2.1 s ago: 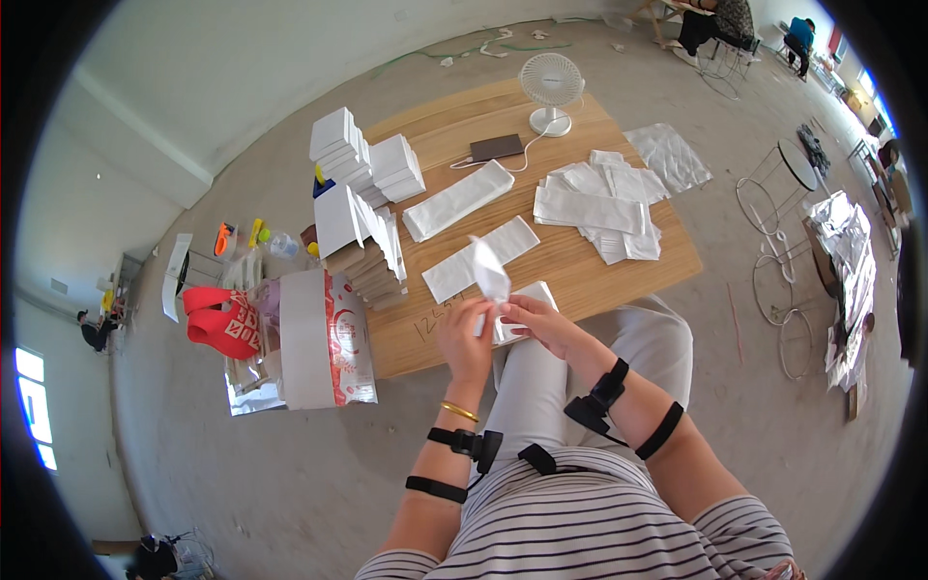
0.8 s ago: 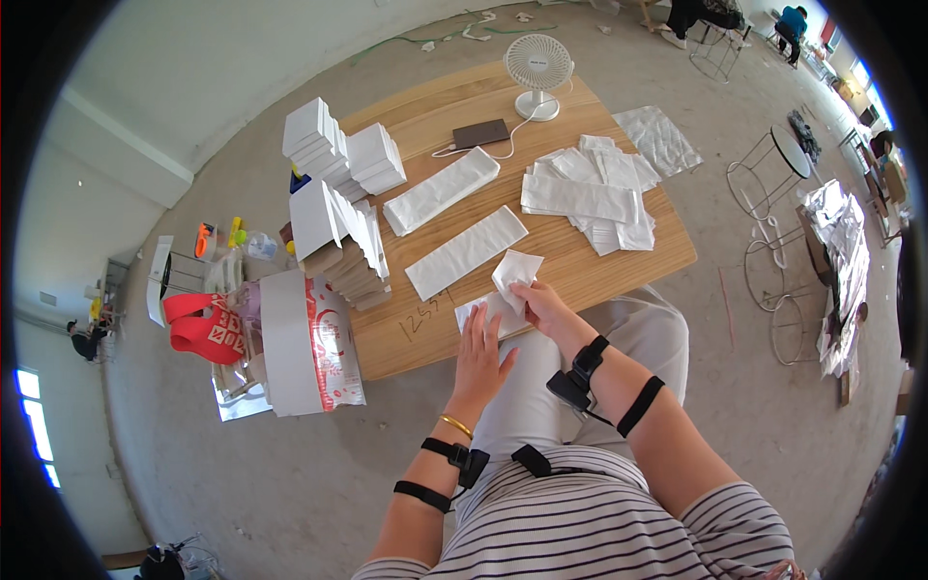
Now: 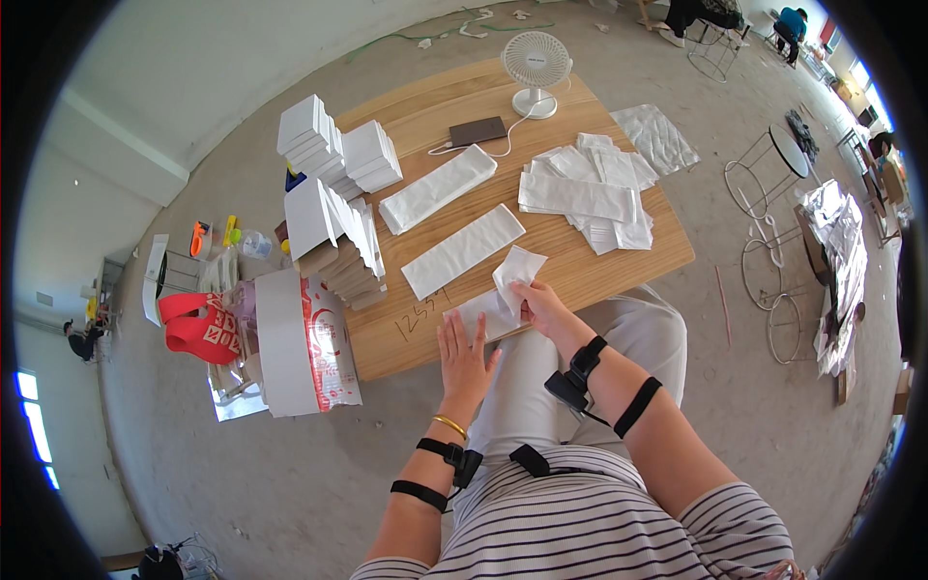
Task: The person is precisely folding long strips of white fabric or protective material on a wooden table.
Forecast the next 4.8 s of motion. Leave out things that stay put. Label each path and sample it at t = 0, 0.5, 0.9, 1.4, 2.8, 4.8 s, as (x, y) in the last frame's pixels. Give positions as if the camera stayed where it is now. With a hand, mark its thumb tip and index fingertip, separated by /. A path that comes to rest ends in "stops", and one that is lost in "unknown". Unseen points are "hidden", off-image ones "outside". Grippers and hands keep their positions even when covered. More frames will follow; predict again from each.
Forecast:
long white fabric strip: (506, 289) (513, 294) (521, 297) (525, 295) stops
right hand: (511, 282)/(506, 283) (559, 264)/(553, 262) (581, 280)/(585, 265) (499, 351)/(491, 307) (548, 321)/(552, 291) (528, 321)/(513, 281)

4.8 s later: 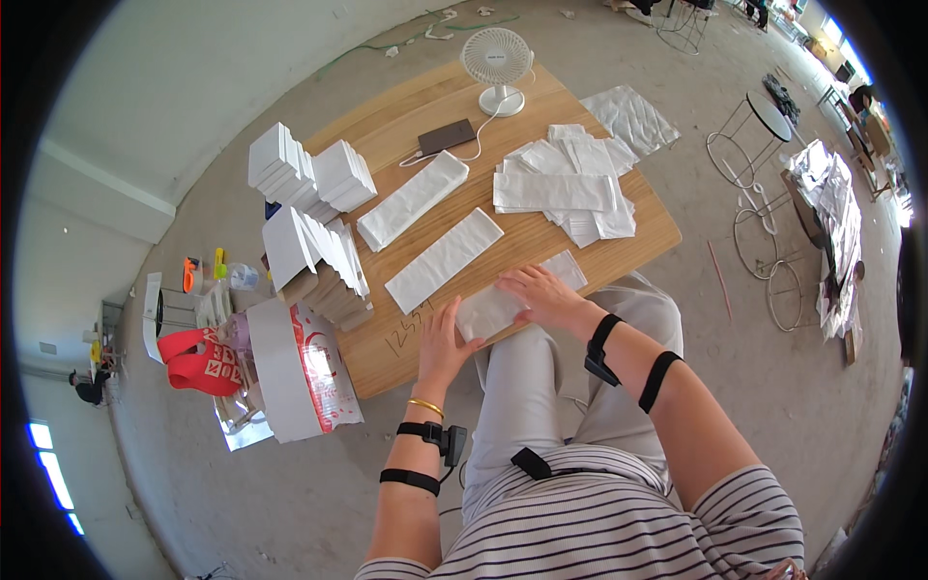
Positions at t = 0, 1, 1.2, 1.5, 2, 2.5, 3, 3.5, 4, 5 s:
long white fabric strip: (518, 294) (515, 282) (519, 280) (524, 277) (525, 282) (527, 288) (527, 288) (527, 288) (527, 288) (538, 272)
long white fabric strip: (444, 260) (444, 260) (444, 260) (442, 259) (450, 241) (393, 309) (403, 300) (401, 320) (435, 319) (434, 320)
left hand: (481, 342)/(456, 298) (482, 275)/(461, 247) (484, 279)/(467, 250) (483, 282)/(466, 251) (451, 272)/(431, 248) (361, 350)/(338, 325) (451, 336)/(411, 309) (415, 331)/(365, 324) (446, 361)/(419, 334) (507, 334)/(478, 294)
right hand: (518, 322)/(498, 284) (547, 299)/(547, 267) (553, 301)/(555, 268) (558, 296)/(562, 264) (540, 295)/(540, 264) (447, 325)/(433, 281) (459, 327)/(451, 282) (465, 366)/(441, 315) (512, 330)/(502, 301) (560, 290)/(560, 277)

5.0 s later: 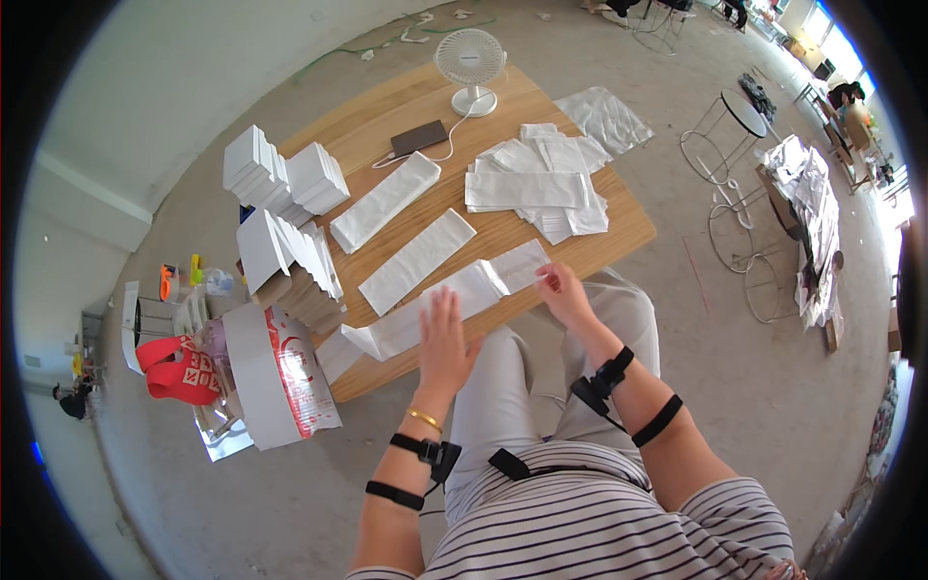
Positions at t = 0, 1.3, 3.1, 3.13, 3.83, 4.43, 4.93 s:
long white fabric strip: (512, 270) (466, 288) (458, 297) (457, 296) (467, 289) (467, 289) hidden
long white fabric strip: (410, 320) (398, 328) (400, 330) (399, 330) (401, 325) (382, 332) (458, 282)
left hand: (483, 333)/(453, 294) (455, 353)/(417, 324) (505, 309)/(490, 264) (505, 310)/(494, 265) (354, 378)/(331, 380) (314, 340)/(321, 344) (393, 321)/(383, 310)
right hand: (535, 288)/(535, 275) (453, 311)/(452, 301) (527, 288)/(533, 292) (527, 288)/(534, 292) (534, 282)/(536, 286) (490, 307)/(493, 301) (473, 273)/(472, 267)

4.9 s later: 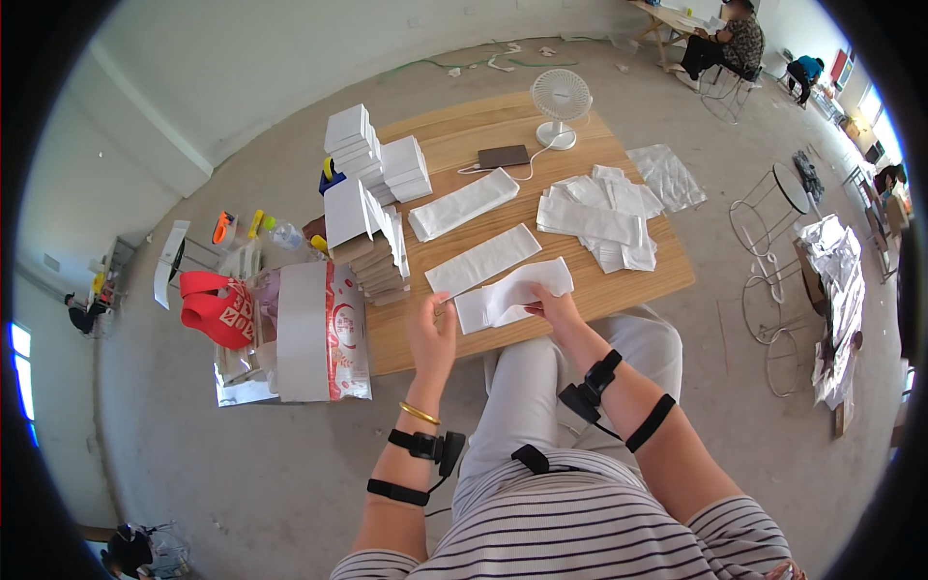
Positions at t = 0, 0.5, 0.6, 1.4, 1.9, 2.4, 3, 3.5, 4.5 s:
long white fabric strip: (510, 293) (522, 298) (523, 300) (532, 298) (530, 298) (539, 297) (538, 297) (542, 299) (550, 293)
left hand: (454, 306)/(446, 295) (517, 339)/(499, 302) (515, 341)/(497, 304) (510, 349)/(489, 309) (505, 341)/(467, 304) (554, 332)/(534, 291) (479, 306)/(474, 284) (481, 301)/(479, 296) (522, 330)/(507, 281)
right hand: (530, 284)/(529, 279) (549, 290)/(545, 288) (563, 293)/(558, 294) (499, 335)/(497, 297) (499, 333)/(497, 297) (558, 310)/(562, 284) (534, 310)/(531, 297) (520, 319)/(513, 304) (532, 325)/(526, 285)

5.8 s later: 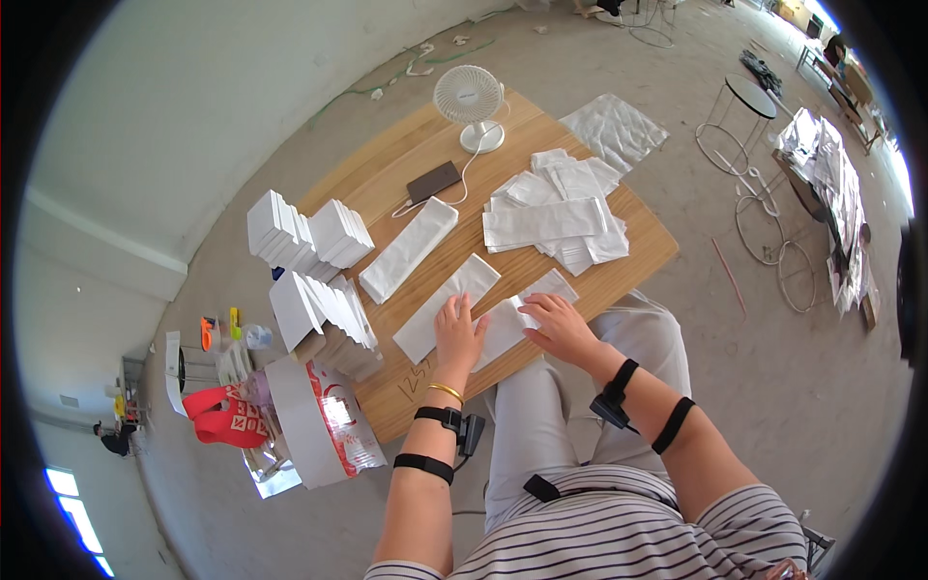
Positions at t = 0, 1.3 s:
long white fabric strip: (519, 315) (432, 350)
left hand: (486, 317)/(463, 295) (434, 368)/(416, 353)
right hand: (527, 334)/(522, 309) (440, 416)/(434, 423)

